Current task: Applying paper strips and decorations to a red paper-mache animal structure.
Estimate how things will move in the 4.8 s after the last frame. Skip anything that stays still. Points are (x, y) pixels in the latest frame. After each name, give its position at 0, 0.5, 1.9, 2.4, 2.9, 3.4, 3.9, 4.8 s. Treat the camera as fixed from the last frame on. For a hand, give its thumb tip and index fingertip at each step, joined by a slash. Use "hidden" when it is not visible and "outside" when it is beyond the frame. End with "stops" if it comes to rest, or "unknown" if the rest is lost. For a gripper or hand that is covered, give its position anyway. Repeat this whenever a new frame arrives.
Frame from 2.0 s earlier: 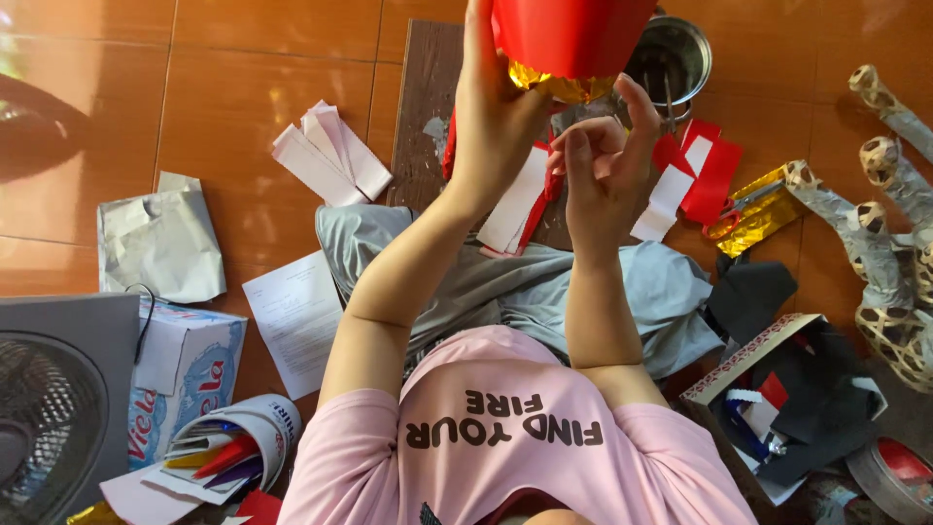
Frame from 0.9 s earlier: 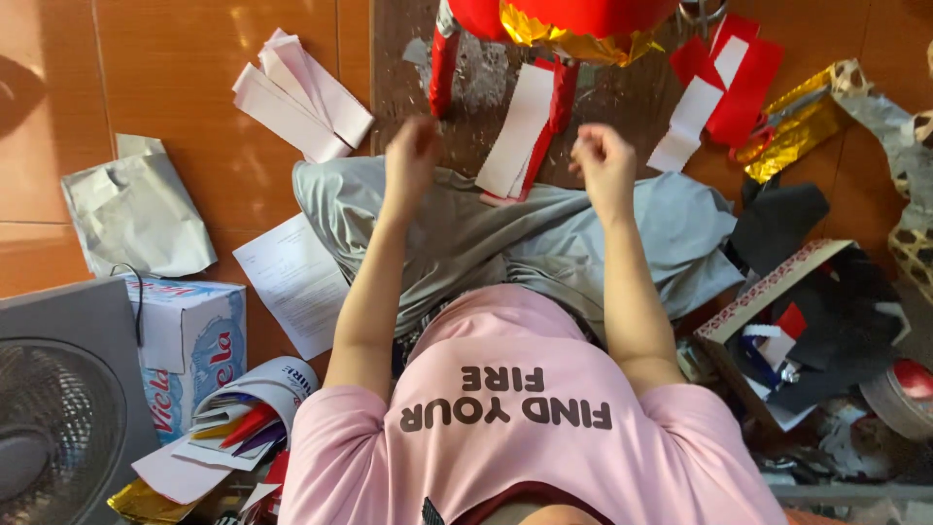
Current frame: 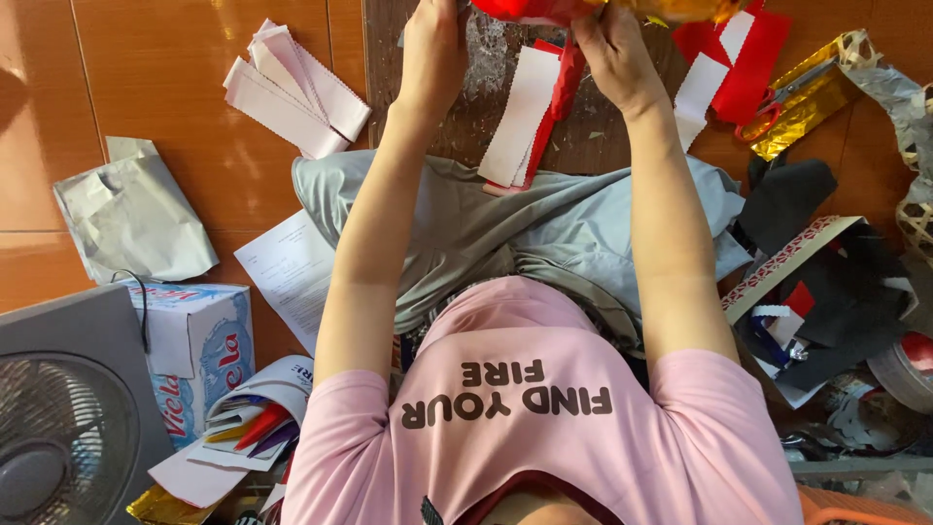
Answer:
red paper-mache animal: (583, 12) outside (529, 47) (494, 57) (401, 42) (642, 17) stops
red and white paper strip: (697, 99) (697, 99) (697, 99) (686, 95) (661, 120) (639, 126) (466, 207) (436, 227)
right hand: (578, 15)/(577, 4) (587, 8)/outside (591, 47)/(597, 27) (641, 132)/(652, 128) (669, 129)/(705, 119) (630, 144)/(685, 105) (629, 91)/(647, 55) (702, 14)/(687, 2)

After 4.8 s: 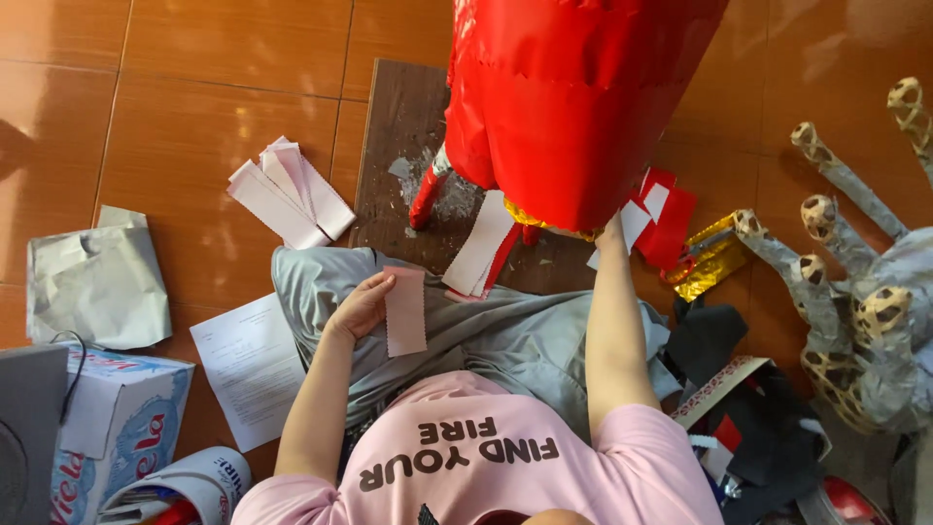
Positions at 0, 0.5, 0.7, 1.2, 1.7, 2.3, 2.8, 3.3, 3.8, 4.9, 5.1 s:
red paper-mache animal: (561, 102) (561, 102) (561, 102) (561, 102) (561, 102) (561, 102) (561, 102) (561, 102) (561, 102) (561, 102) (596, 150)
red and white paper strip: (405, 311) (421, 288) (431, 262) (440, 273) (435, 278) (394, 245) (412, 262) (436, 268) (465, 267) (467, 164) (470, 171)
glue brush: hidden hidden hidden (478, 277) (432, 240) (463, 266) (560, 243) hidden hidden hidden hidden
left hand: (391, 276)/(404, 271) (406, 266)/(419, 251) (419, 265)/(423, 242) (427, 275)/(424, 246) (419, 281)/(429, 255) (379, 245)/(395, 229) (397, 258)/(411, 247) (431, 273)/(444, 259) (449, 272)/(462, 254) (467, 194)/(450, 155) (475, 199)/(459, 161)
right hand: (609, 179)/(599, 171) (607, 231)/(602, 234) (566, 308)/(553, 308) (514, 320)/(503, 309) (461, 288)/(463, 282) (502, 303)/(495, 287) (590, 292)/(584, 286) (641, 203)/(631, 209) (517, 270)/(506, 274) (498, 158)/(483, 144) (504, 149)/(486, 134)

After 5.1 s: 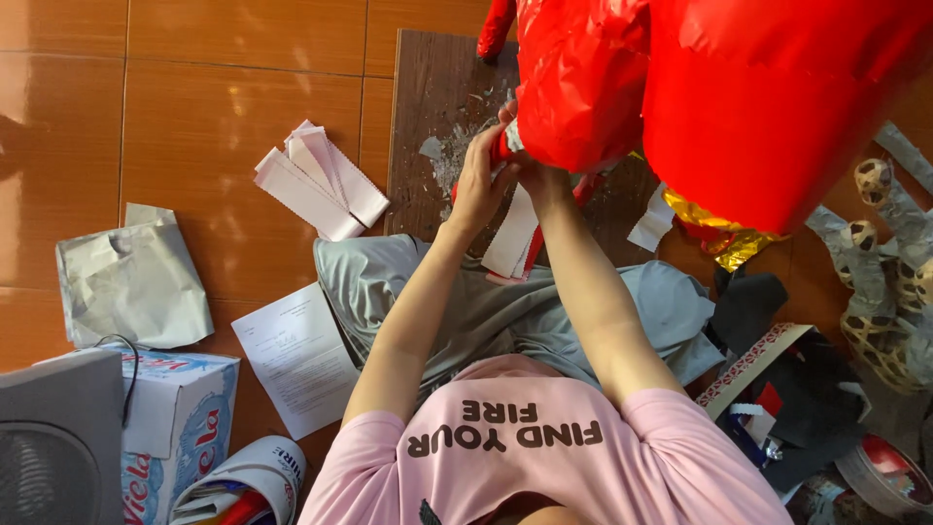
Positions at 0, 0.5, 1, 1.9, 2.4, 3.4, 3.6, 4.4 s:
red paper-mache animal: (692, 99) (699, 105) (696, 98) (719, 120) (726, 155) (721, 159) (715, 149) (695, 148)
red and white paper strip: (513, 134) (516, 101) (515, 102) (507, 146) (528, 163) (525, 160) (525, 153) (512, 157)
left hand: (516, 165)/(500, 124) (523, 167)/(508, 139) (520, 161)/(515, 135) (492, 152)/(490, 141) (526, 191)/(529, 178) (522, 205)/(538, 178) (512, 176)/(507, 151) (523, 164)/(509, 143)
right hand: (545, 110)/(525, 94) (539, 111)/(518, 111) (520, 161)/(533, 178) (527, 159)/(529, 136) (535, 178)/(545, 149) (548, 169)/(545, 167) (549, 162)/(543, 160) (545, 175)/(540, 162)

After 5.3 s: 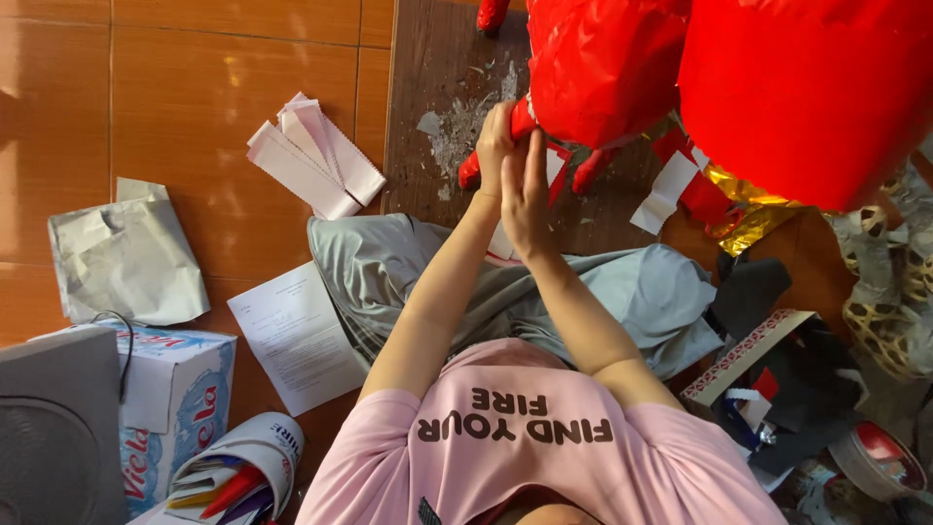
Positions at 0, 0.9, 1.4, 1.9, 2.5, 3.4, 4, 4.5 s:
red paper-mache animal: (707, 88) (793, 106) (697, 122) (620, 61) stops
red and white paper strip: (665, 193) (665, 193) (665, 193) (653, 180) (547, 229) (429, 226) (449, 220) (493, 165)
glue brush: hidden hidden hidden hidden hidden hidden (628, 92) (519, 210)
left hand: (526, 128)/(515, 107) (518, 161)/(506, 112) (478, 157)/(471, 127) (468, 225)/(467, 217) (536, 216)/(543, 222) (418, 208)/(425, 203) (421, 200)/(423, 198) (467, 171)/(474, 143)
right hand: (510, 160)/(528, 128) (539, 149)/(542, 128) (622, 218)/(626, 213) (650, 182)/(654, 196) (558, 237)/(549, 234) (621, 109)/(633, 100) (644, 138)/(625, 125) (567, 252)/(558, 236)

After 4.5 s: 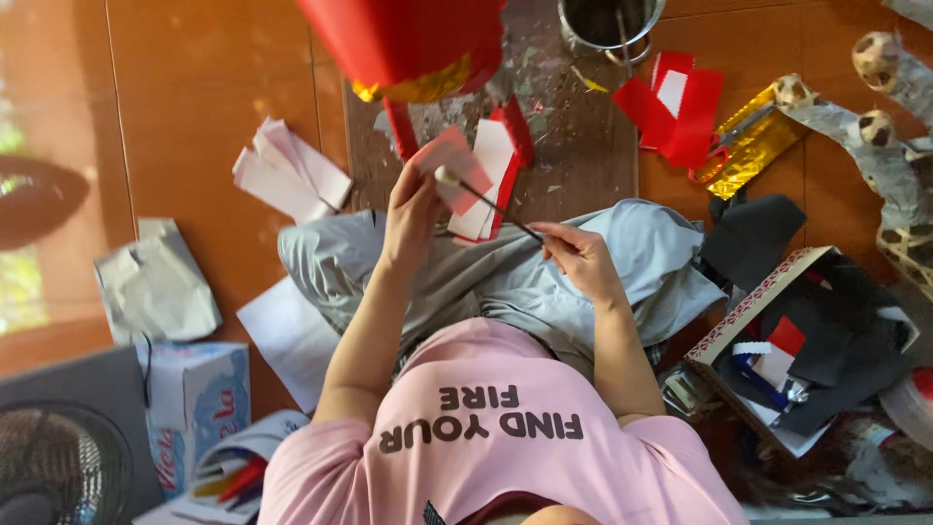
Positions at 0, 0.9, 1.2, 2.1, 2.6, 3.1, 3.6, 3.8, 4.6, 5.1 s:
red paper-mache animal: (415, 51) (415, 51) (415, 51) (415, 51) (415, 51) (415, 51) (407, 35) (414, 32) (487, 50) (459, 73)
red and white paper strip: (452, 169) (516, 214) (522, 220) (473, 189) (545, 189) (527, 103) (525, 102) (527, 108) (512, 130) (503, 143)
glue brush: (493, 207) (558, 146) (553, 151) (625, 117) hidden hidden hidden hidden hidden (610, 68)
left hand: (434, 177)/(438, 150) (492, 227)/(499, 193) (512, 245)/(528, 239) (468, 199)/(489, 195) (525, 198)/(551, 211) (489, 140)/(519, 121) (545, 108)/(520, 78) (551, 115)/(532, 93) (563, 130)/(558, 112) (488, 151)/(484, 151)
right hand: (547, 242)/(536, 227) (538, 216)/(537, 221) (548, 212)/(543, 211) (649, 172)/(645, 154) (557, 222)/(542, 229) (588, 82)/(592, 55) (559, 69)/(560, 34) (550, 82)/(550, 49) (542, 115)/(545, 93) (517, 124)/(524, 117)

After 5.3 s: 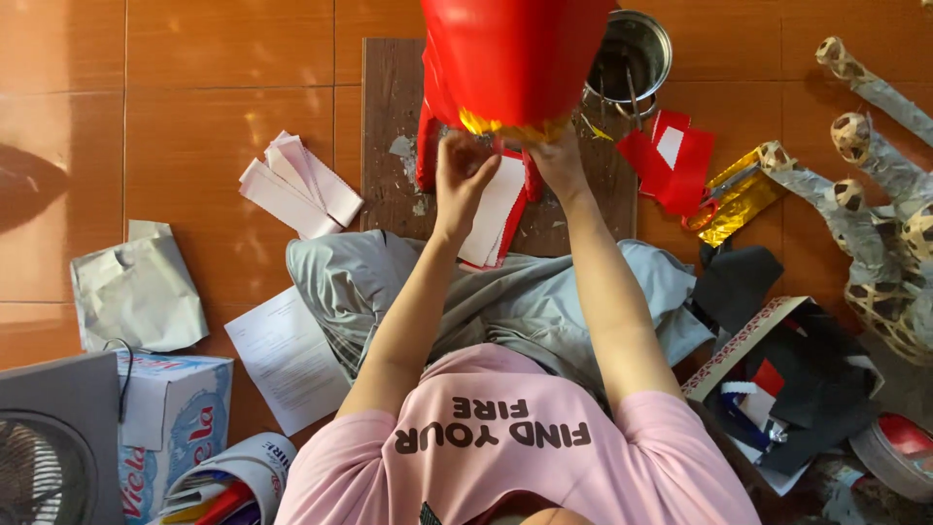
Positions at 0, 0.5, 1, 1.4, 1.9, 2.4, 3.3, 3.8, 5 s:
red paper-mache animal: (507, 66) (511, 61) (518, 68) (505, 74) (498, 84) (497, 80) (513, 75) (529, 99) (551, 74)
red and white paper strip: (503, 144) (514, 135) (535, 139) hidden hidden hidden hidden hidden hidden
left hand: (496, 157)/(474, 138) (507, 144)/(502, 144) (530, 152)/(524, 141) (540, 144)/(546, 130) (541, 146)/(541, 134) (528, 148)/(535, 136) (536, 147)/(534, 122) (557, 127)/(555, 80) (459, 134)/(454, 87)
right hand: (516, 129)/(518, 115) (516, 124)/(523, 100) (534, 146)/(541, 138) (555, 134)/(550, 130) (558, 118)/(555, 120) (524, 153)/(532, 132) (528, 159)/(530, 131) (513, 167)/(519, 159) (538, 115)/(558, 93)

